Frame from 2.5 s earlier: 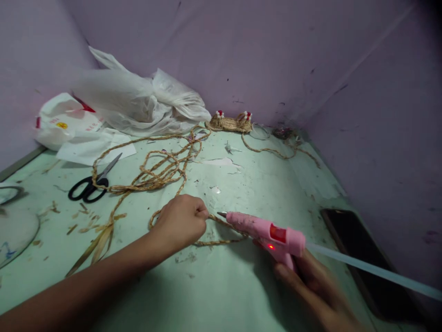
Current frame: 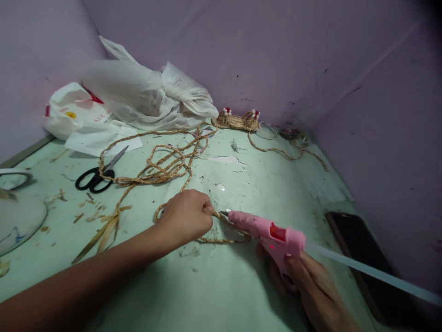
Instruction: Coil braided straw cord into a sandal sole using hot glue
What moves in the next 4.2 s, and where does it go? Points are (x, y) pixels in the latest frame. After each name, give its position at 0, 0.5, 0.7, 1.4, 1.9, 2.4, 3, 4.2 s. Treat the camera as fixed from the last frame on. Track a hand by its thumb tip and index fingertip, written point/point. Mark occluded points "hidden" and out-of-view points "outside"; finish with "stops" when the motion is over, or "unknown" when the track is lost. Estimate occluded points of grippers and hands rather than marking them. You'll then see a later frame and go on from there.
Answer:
pink hot glue gun: (272, 235) (267, 234) (268, 234) (271, 238) (271, 238) (273, 239) (281, 242) (279, 245)
right hand: (285, 254)/(271, 276) (280, 256)/(281, 286) (281, 257)/(280, 284) (286, 260)/(289, 289) (286, 261)/(286, 288) (286, 257)/(276, 279) (293, 260)/(274, 274) (291, 263)/(286, 291)

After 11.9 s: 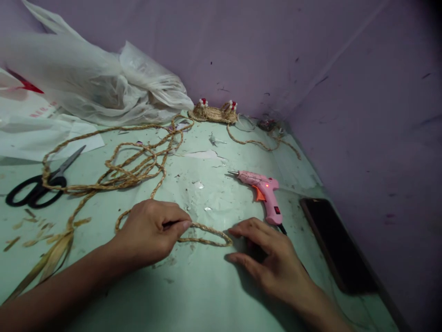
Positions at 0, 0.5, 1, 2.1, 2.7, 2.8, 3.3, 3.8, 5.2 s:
braided straw cord: (202, 227) (202, 228) (202, 229) (219, 236) (218, 235) (217, 231) (209, 229) stops
left hand: (188, 222)/(188, 232) (186, 222)/(190, 228) (186, 225)/(191, 202) (216, 234)/(216, 240) (213, 239)/(222, 225) (205, 234)/(215, 224) (203, 233)/(213, 221) (197, 226)/(200, 224) (194, 219)/(196, 225)
right hand: (230, 255)/(228, 234) (234, 242)/(225, 239) (234, 239)/(226, 237) (231, 240)/(222, 234) (235, 239)/(226, 235) (239, 239)/(230, 234) (217, 236)/(213, 229) (216, 231)/(211, 230) unknown

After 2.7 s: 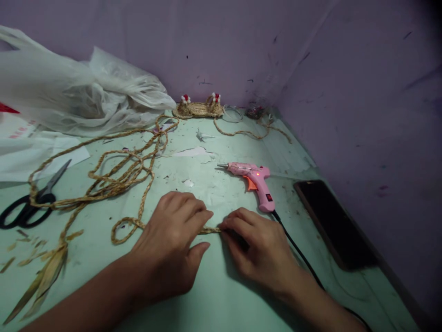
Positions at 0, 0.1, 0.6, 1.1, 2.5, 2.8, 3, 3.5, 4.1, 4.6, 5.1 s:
pink hot glue gun: (256, 175) (256, 175) (256, 175) (256, 175) hidden (269, 175) (275, 216) (258, 243) (252, 244) (252, 244) (260, 244)
braided straw cord: (210, 231) (209, 227) (201, 226) (197, 226) (199, 225) (199, 225) (198, 225) (191, 224) stops
left hand: (204, 235)/(213, 221) (196, 232)/(205, 220) (195, 231)/(204, 218) (189, 225)/(192, 223) (185, 218)/(189, 224) (184, 219)/(187, 226) (182, 220)/(184, 227) stops
right hand: (228, 232)/(219, 230) (232, 232)/(223, 228) (210, 231)/(206, 226) (209, 227)/(204, 226) unknown

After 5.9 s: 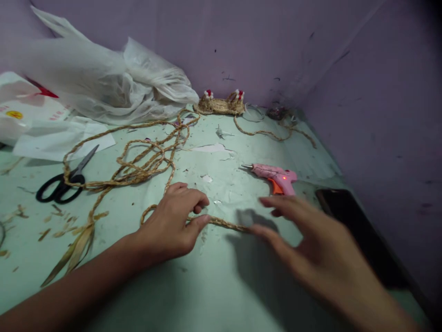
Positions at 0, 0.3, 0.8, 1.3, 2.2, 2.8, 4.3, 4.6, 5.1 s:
braided straw cord: (219, 222) (212, 220) (209, 220) (209, 221) (224, 220) (229, 222) (234, 222) stops
left hand: (205, 216)/(207, 210) (204, 224)/(211, 209) (201, 219)/(199, 226) (200, 218)/(203, 221) (212, 221)/(218, 207) (218, 223)/(223, 224) stops
right hand: (261, 223)/(262, 203) (225, 228)/(221, 217) (225, 223)/(213, 219) (223, 224)/(213, 221) (248, 228)/(243, 226) (252, 232)/(237, 226) (252, 228)/(244, 225) (248, 224)/(241, 223) (247, 228)/(240, 221)

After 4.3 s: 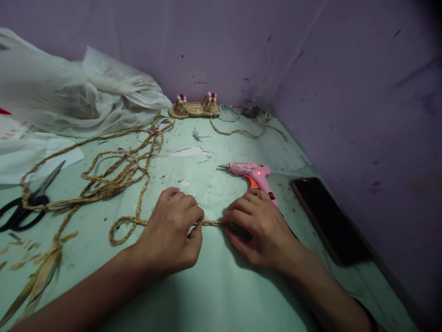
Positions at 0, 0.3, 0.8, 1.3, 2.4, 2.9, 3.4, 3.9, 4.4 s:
braided straw cord: (212, 223) (210, 223) (209, 222) (198, 223) (198, 224) (196, 223) (213, 223) (214, 221) (214, 216)
left hand: (197, 224)/(202, 226) (197, 224)/(201, 227) (196, 224)/(199, 229) (198, 227)/(201, 228) (184, 228)/(187, 231) (191, 229)/(196, 221) (199, 225)/(201, 229) (200, 227)/(201, 233) (200, 228)/(202, 235)
right hand: (229, 227)/(222, 225) (225, 224)/(220, 223) (224, 228)/(218, 222) (210, 223)/(207, 224) (210, 225)/(205, 226) (211, 223)/(207, 224) (237, 226)/(230, 218) (228, 217)/(223, 220) (224, 211)/(220, 213)

